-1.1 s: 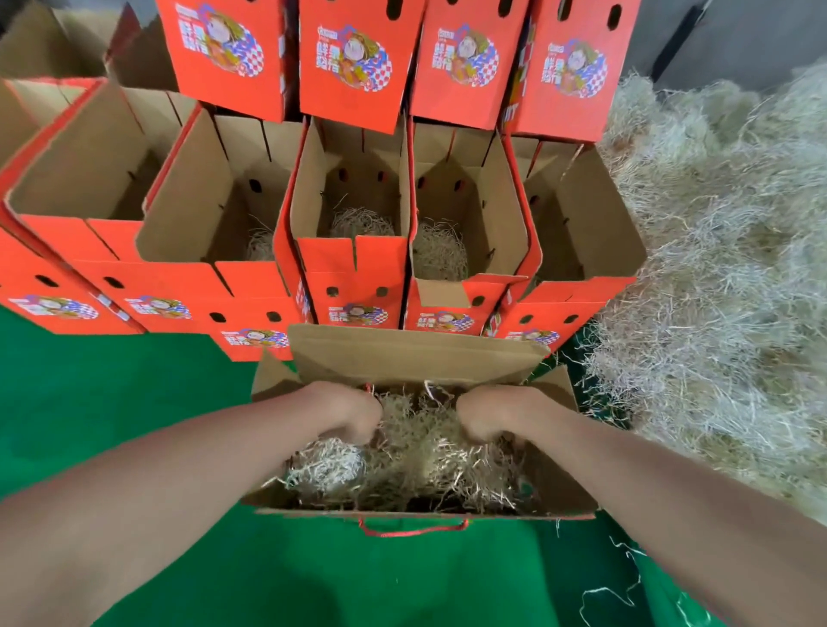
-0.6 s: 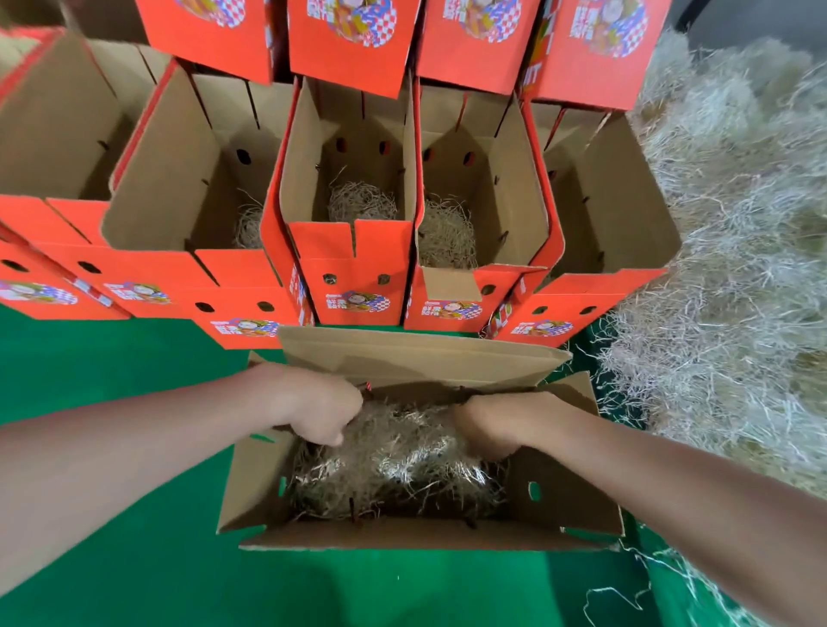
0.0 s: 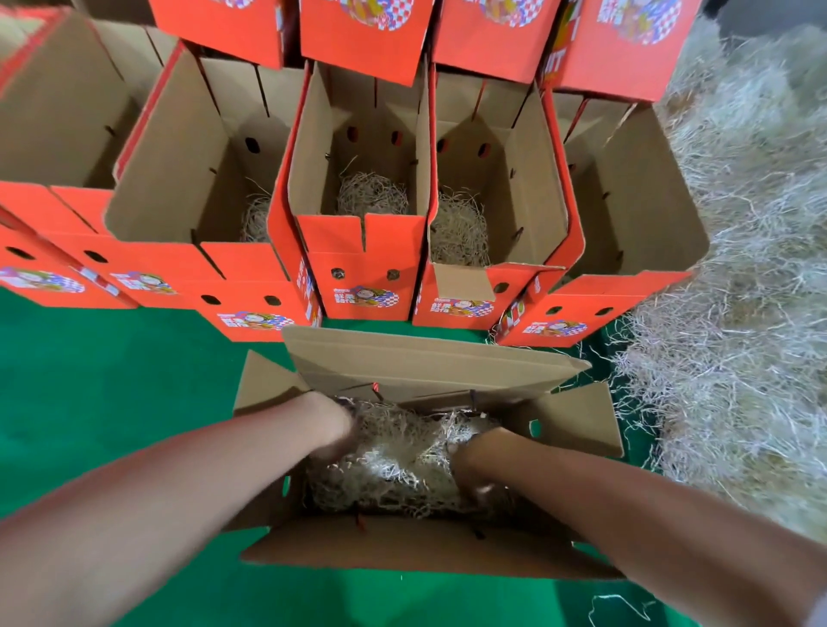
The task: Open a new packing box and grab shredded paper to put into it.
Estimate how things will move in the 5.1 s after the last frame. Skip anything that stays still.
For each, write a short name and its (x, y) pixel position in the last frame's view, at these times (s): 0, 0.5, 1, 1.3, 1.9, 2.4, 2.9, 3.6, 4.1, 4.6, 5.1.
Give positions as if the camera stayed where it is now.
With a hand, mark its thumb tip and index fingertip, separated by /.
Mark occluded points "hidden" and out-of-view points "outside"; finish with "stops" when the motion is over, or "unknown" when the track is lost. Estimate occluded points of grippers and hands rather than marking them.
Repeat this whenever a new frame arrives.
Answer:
bunch of shredded paper: (401, 462) (402, 449) (407, 478) (397, 473) (399, 465) (398, 476) (415, 472) (404, 463) (401, 465) (405, 458) (412, 465)
left hand: (327, 455)/(336, 438) (310, 471)/(320, 466) (347, 445)/(361, 442) (315, 495)/(317, 487) (333, 489)/(371, 456) (385, 465)/(433, 436) (376, 471)/(437, 448) (399, 506)/(414, 498) unknown
right hand: (478, 485)/(466, 467) (406, 492)/(394, 471) (417, 470)/(399, 466) (429, 449)/(372, 422) (490, 508)/(467, 486) (462, 495)/(436, 470) (507, 519)/(501, 514) (476, 458)/(457, 447) (485, 512)/(454, 498) (479, 498)/(447, 487) (472, 475)/(461, 466)

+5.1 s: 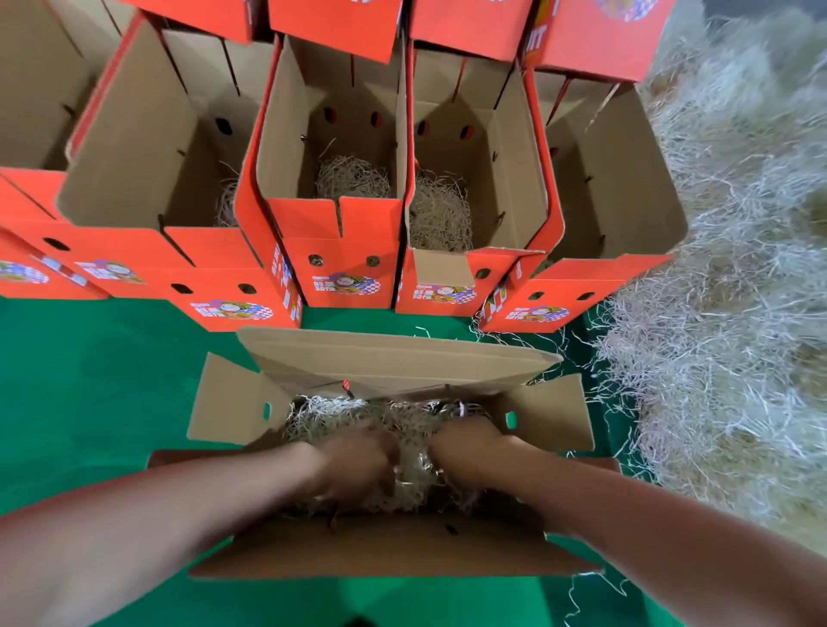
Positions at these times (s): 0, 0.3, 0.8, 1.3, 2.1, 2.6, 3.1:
red cardboard packing box: (392, 456) (392, 456) (392, 456) (392, 456) (403, 490) (403, 475) (391, 373)
bunch of shredded paper: (394, 452) (388, 452) (386, 460) (383, 455) (396, 491) (391, 480) hidden
left hand: (385, 479)/(401, 478) (346, 485)/(379, 475) (308, 433)/(328, 418) (330, 497)/(321, 495) (223, 438)/(223, 373) (184, 464)/(204, 394) (227, 332)/(238, 286)
right hand: (454, 460)/(444, 452) (431, 485)/(412, 461) (470, 444)/(451, 429) (465, 489)/(449, 481) (537, 421)/(524, 376) (548, 468)/(530, 445) (551, 336)/(552, 326)

